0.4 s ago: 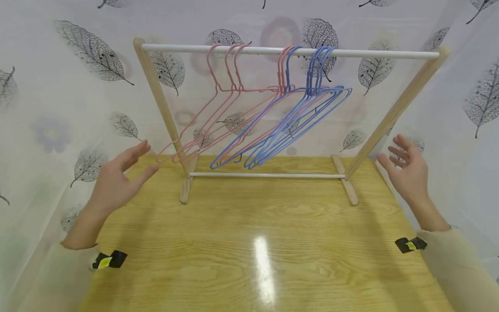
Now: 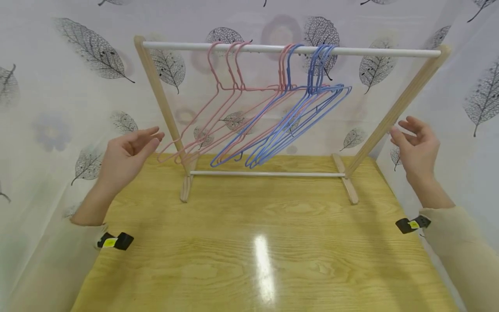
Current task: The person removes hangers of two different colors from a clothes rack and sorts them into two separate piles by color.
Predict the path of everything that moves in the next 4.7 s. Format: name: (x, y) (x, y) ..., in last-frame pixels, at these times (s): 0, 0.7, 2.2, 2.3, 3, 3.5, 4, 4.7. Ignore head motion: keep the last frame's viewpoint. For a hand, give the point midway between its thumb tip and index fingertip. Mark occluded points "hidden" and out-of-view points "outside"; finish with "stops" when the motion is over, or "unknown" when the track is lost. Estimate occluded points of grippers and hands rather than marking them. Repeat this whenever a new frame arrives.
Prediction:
pink wire hanger: (217, 108) (217, 107) (189, 102) (183, 109) (171, 161) (183, 201) (190, 217) (192, 225)
left hand: (159, 135) (189, 120) (167, 112) (161, 118) (149, 169) (165, 192) (173, 211) (168, 218)
right hand: (398, 123) (401, 106) stops

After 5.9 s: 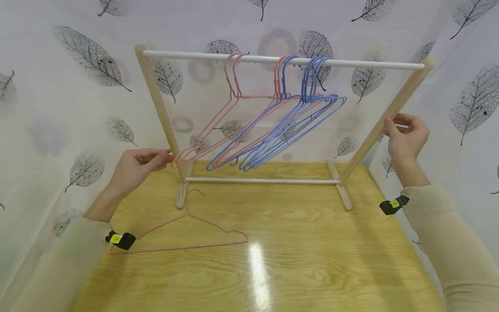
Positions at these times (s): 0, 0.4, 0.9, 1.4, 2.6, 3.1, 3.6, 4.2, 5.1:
pink wire hanger: (228, 118) (228, 118) (229, 118) (222, 114) (178, 150) (179, 189) (184, 225) (189, 232) (190, 237)
left hand: (170, 155) (189, 148) (198, 143) (187, 135) (139, 171) (139, 200) (143, 230) (145, 236) (149, 196)

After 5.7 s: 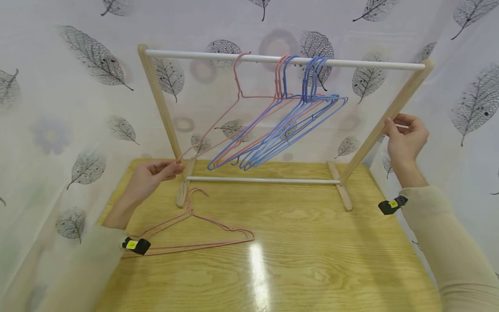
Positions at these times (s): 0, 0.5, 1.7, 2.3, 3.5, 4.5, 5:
pink wire hanger: (237, 117) (237, 118) (232, 113) (211, 117) (183, 191) (191, 233) (191, 233)
left hand: (179, 165) (200, 151) (200, 130) (175, 139) (149, 204) (151, 235) (150, 230)

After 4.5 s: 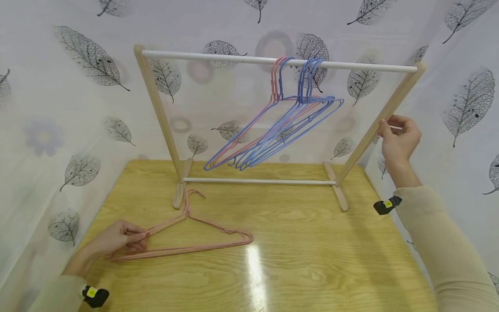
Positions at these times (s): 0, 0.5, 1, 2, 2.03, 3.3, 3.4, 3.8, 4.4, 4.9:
pink wire hanger: (266, 120) (266, 120) (266, 120) (266, 120) (266, 120) (269, 122) (266, 122) (262, 120) (247, 111) (221, 119)
left hand: (147, 236) (146, 231) (153, 201) (210, 158) (211, 157) (225, 151) (221, 147) (213, 140) (193, 139) (168, 147)

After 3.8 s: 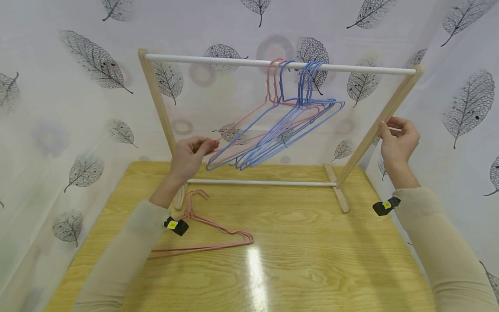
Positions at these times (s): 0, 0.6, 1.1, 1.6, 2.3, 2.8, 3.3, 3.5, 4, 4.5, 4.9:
pink wire hanger: (263, 121) (248, 113) (222, 121) (197, 141) (190, 179) (188, 215) (189, 231) (191, 234) stops
left hand: (214, 142) (195, 140) (170, 149) (143, 166) (141, 197) (141, 223) (136, 238) (135, 242) (134, 223) (162, 191) (190, 175)

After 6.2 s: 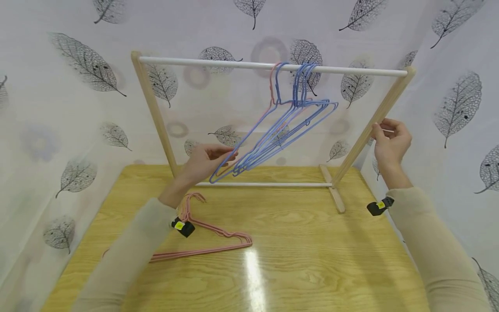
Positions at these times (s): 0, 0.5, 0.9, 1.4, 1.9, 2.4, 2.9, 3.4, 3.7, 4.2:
pink wire hanger: (272, 127) (273, 126) (267, 126) (252, 119) (224, 122) (197, 123) (186, 120) (191, 157) (191, 180) (186, 220)
left hand: (234, 154) (240, 151) (231, 145) (217, 142) (190, 147) (164, 149) (150, 152) (153, 181) (148, 197) (139, 222)

